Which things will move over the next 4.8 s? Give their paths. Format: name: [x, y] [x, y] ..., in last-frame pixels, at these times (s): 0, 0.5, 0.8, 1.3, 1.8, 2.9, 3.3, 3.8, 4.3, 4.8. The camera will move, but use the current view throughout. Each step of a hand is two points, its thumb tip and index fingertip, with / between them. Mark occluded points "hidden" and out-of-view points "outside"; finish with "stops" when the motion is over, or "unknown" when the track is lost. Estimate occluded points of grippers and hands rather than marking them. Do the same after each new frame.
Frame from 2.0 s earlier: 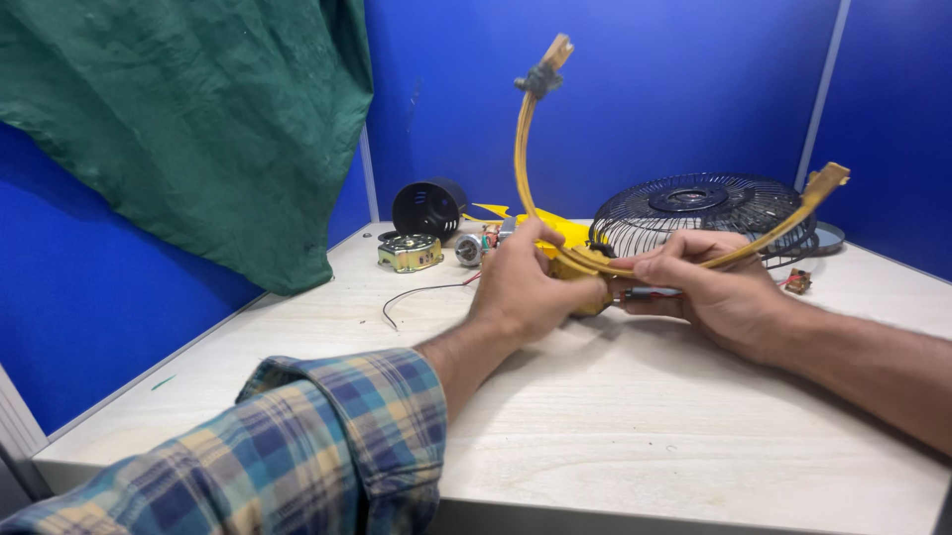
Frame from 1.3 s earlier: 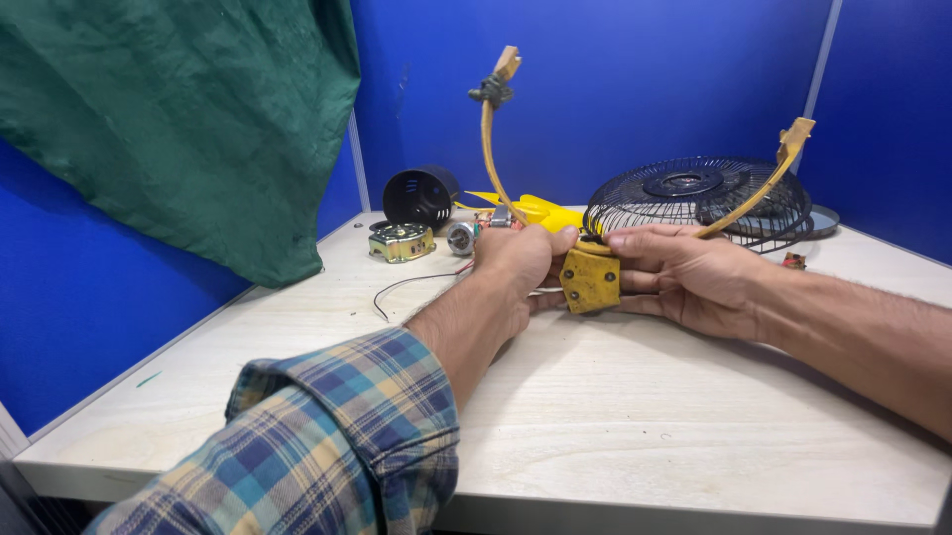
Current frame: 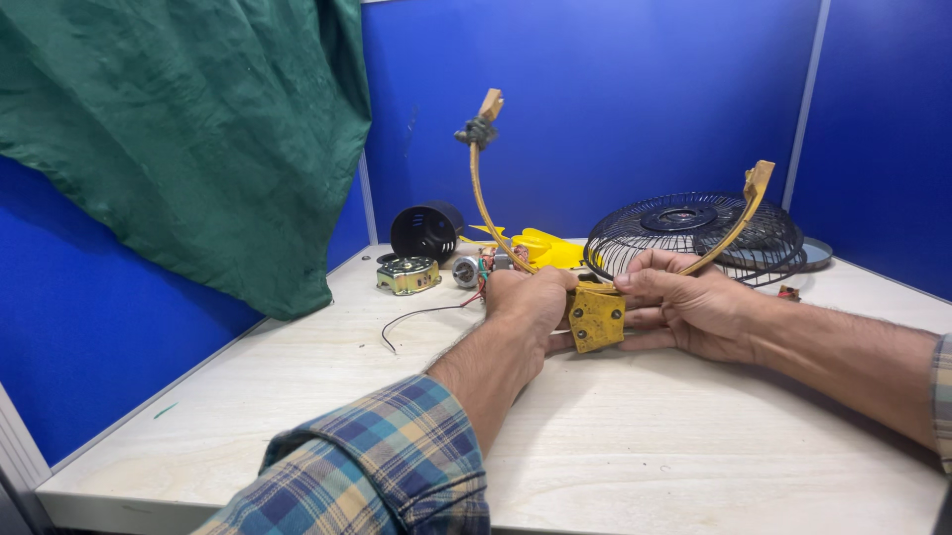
curved yellow U-shaped bracket: [595, 287] [595, 278] [588, 282] [607, 282] [608, 276] [597, 293] [586, 300] [566, 292] [568, 315] [606, 304]
yellow clamp block with black knob: [597, 318] [600, 308] [581, 310] [599, 315] [596, 317] [588, 321] [574, 322] [556, 304] [546, 289] [555, 296]
left hand: [571, 281]/[569, 283] [577, 274]/[554, 290] [557, 283]/[535, 294] [597, 315]/[594, 304] [600, 293]/[583, 284] [595, 345]/[565, 302] [578, 339]/[559, 296] [530, 303]/[530, 273] [525, 322]/[515, 255] [582, 313]/[591, 298]
right hand: [620, 277]/[623, 283] [631, 256]/[624, 275] [619, 264]/[612, 285] [642, 263]/[636, 272] [655, 273]/[656, 272] [637, 283]/[653, 280] [623, 291]/[634, 293] [615, 285]/[609, 276] [635, 327]/[606, 294] [613, 309]/[596, 293]

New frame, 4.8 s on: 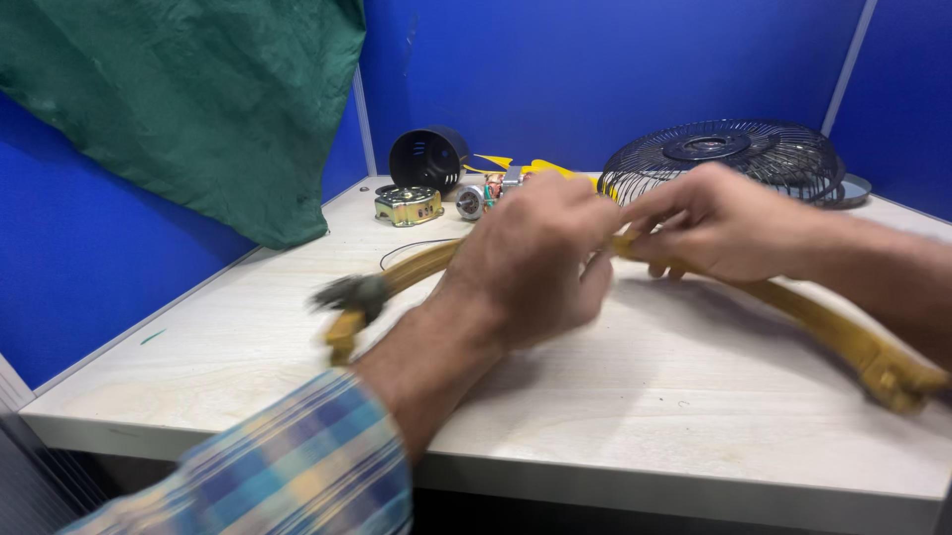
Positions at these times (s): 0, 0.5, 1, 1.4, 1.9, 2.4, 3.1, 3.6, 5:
curved yellow U-shaped bracket: [619, 244] [664, 205] [684, 274] [669, 294] [693, 269] [675, 242] [593, 275] [623, 183] [595, 268]
yellow clamp block with black knob: [563, 236] [573, 243] [608, 164] [617, 174] [619, 182] [653, 234] [626, 233] [618, 224] [509, 178]
left hand: [593, 249]/[603, 231] [574, 266]/[598, 202] [625, 194]/[614, 149] [634, 198]/[619, 167] [623, 206]/[604, 179] [665, 241]/[656, 217] [645, 220]/[642, 224] [610, 179]/[638, 190] [475, 109]/[526, 150]
right hand: [626, 249]/[608, 233] [687, 194]/[665, 174] [623, 209]/[608, 167] [625, 228]/[613, 189] [644, 214]/[623, 195] [665, 135]/[668, 140] [645, 190]/[637, 210] [651, 175]/[639, 192] [592, 244]/[636, 244]

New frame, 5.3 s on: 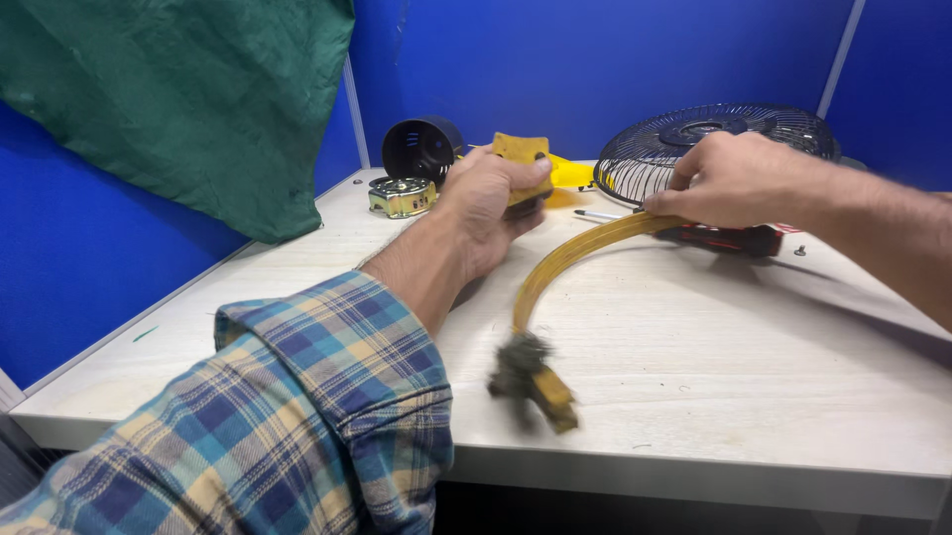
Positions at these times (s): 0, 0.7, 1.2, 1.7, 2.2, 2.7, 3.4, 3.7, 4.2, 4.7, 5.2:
curved yellow U-shaped bracket: [617, 229] [606, 291] stops
yellow clamp block with black knob: [522, 168] [563, 183] [531, 167] [532, 170] [508, 174] [505, 174] [502, 167] [520, 176] [507, 181] [510, 186] [506, 193]
red and black screwdriver: [677, 232] [678, 183] [670, 172] [680, 201] [641, 230] [649, 186] [641, 197] [660, 206] [649, 183] [651, 188] [639, 187]
left hand: [547, 159]/[531, 148] [542, 142]/[556, 157] [495, 135]/[502, 153] [503, 128]/[515, 145] [473, 145]/[491, 159] [471, 136]/[490, 154] [457, 140]/[483, 149] [481, 133]/[506, 156] [464, 147]/[492, 168] [474, 149]/[501, 173] [469, 156]/[497, 177]
right hand: [653, 208]/[684, 210] [662, 194]/[662, 190] [667, 167]/[654, 160] [652, 166]/[641, 199] [655, 234]/[641, 211] [660, 202]/[657, 189] [662, 192]/[668, 234] [673, 193]/[700, 234] [717, 164]/[656, 207] [698, 173]/[653, 180] [678, 182]/[659, 153]

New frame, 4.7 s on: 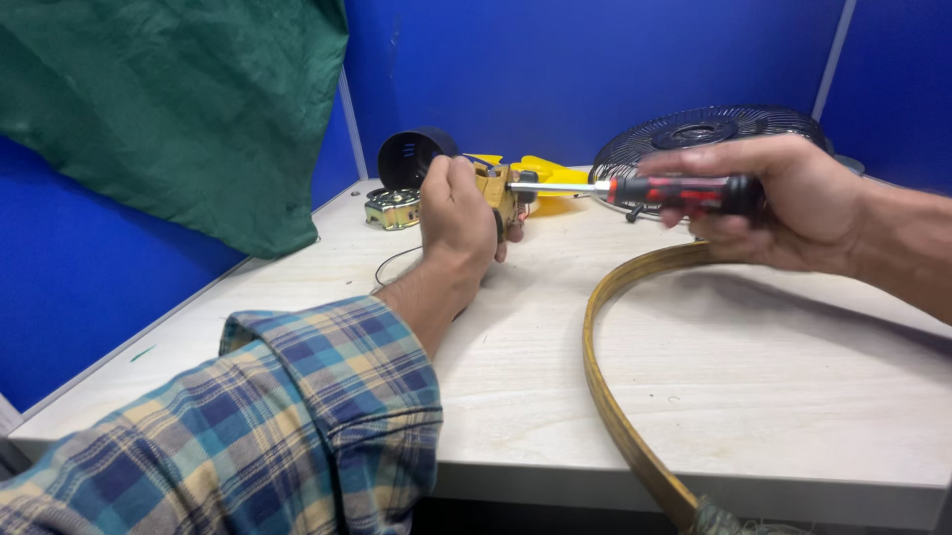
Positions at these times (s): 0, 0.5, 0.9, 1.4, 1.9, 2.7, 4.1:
yellow clamp block with black knob: [498, 192] [495, 198] [487, 206] [486, 188] [478, 186] [506, 146] [480, 162]
red and black screwdriver: [637, 190] [626, 189] [614, 200] [628, 206] [626, 169] [660, 197] [663, 98]
left hand: [461, 156]/[488, 179] [457, 163]/[485, 183] [451, 171]/[481, 187] [447, 145]/[473, 170] [438, 152]/[467, 171] [530, 115]/[488, 125] [447, 124]/[497, 142]
right hand: [681, 174]/[639, 182] [663, 183]/[645, 154] [647, 188]/[633, 175] [658, 196]/[629, 234] [671, 168]/[652, 184] [701, 184]/[668, 231] [725, 101]/[724, 96]

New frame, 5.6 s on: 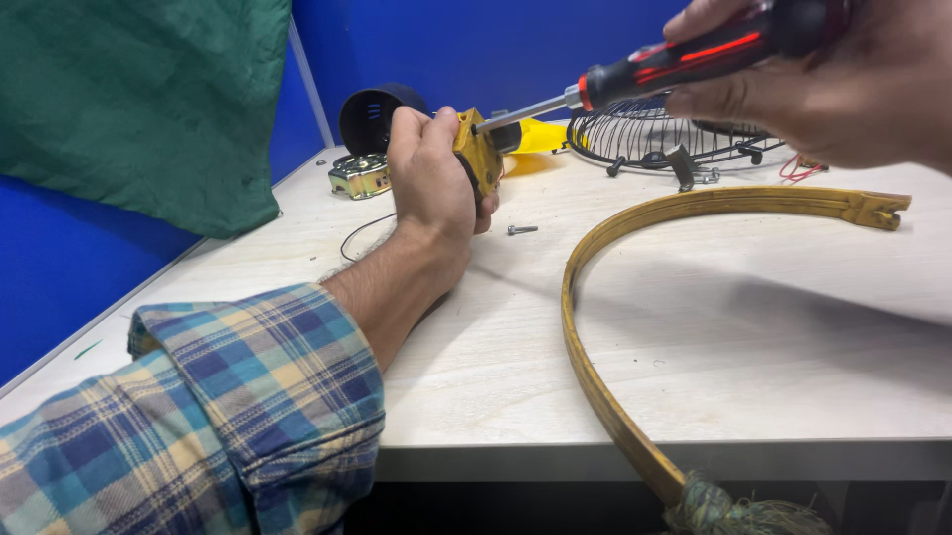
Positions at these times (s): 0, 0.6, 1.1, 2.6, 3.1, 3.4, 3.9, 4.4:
yellow clamp block with black knob: [478, 150] [462, 108] [467, 95] [521, 121] [497, 122] [499, 137] stops
red and black screwdriver: [625, 80] [658, 113] [657, 157] [602, 183] stops
left hand: [443, 111]/[449, 133] [478, 71]/[480, 85] [499, 69]/[499, 70] [542, 123]/[487, 66] [503, 109]/[467, 84] [510, 125]/[467, 96] [517, 137]/[475, 113] [516, 139]/[481, 116]
right hand: [670, 94]/[678, 45] [705, 123]/[691, 117] [722, 167]/[678, 193] [612, 160]/[617, 120] [570, 150]/[568, 140] [539, 230]/[529, 230] [639, 148]/[632, 143] [644, 251]/[596, 215]

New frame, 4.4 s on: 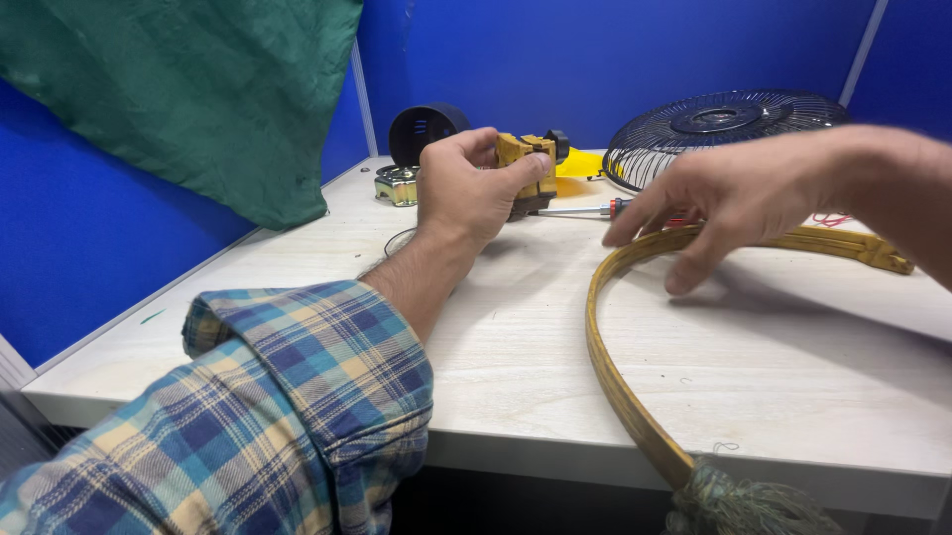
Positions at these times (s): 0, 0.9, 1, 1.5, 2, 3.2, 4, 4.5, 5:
curved yellow U-shaped bracket: [601, 276] [591, 141] [590, 139] [570, 144] [582, 145] [575, 191] [577, 197] [578, 201] [605, 235]
yellow clamp block with black knob: [527, 166] [541, 162] [541, 160] [546, 168] [551, 168] [565, 223] [588, 232] [585, 235] [596, 232]
left hand: [541, 164]/[508, 139] [519, 105]/[561, 142] [516, 111]/[556, 145] [517, 114]/[558, 136] [515, 104]/[556, 126] [531, 163]/[541, 160] [584, 248]/[566, 189] [600, 228]/[562, 187] [611, 280]/[611, 236]
right hand: [659, 281]/[612, 242] [605, 151]/[563, 104] [598, 162]/[559, 109] [592, 178]/[562, 127] [577, 222]/[608, 179] [576, 254]/[586, 193] [588, 266]/[579, 174] [576, 267]/[567, 191] [613, 207]/[616, 248]

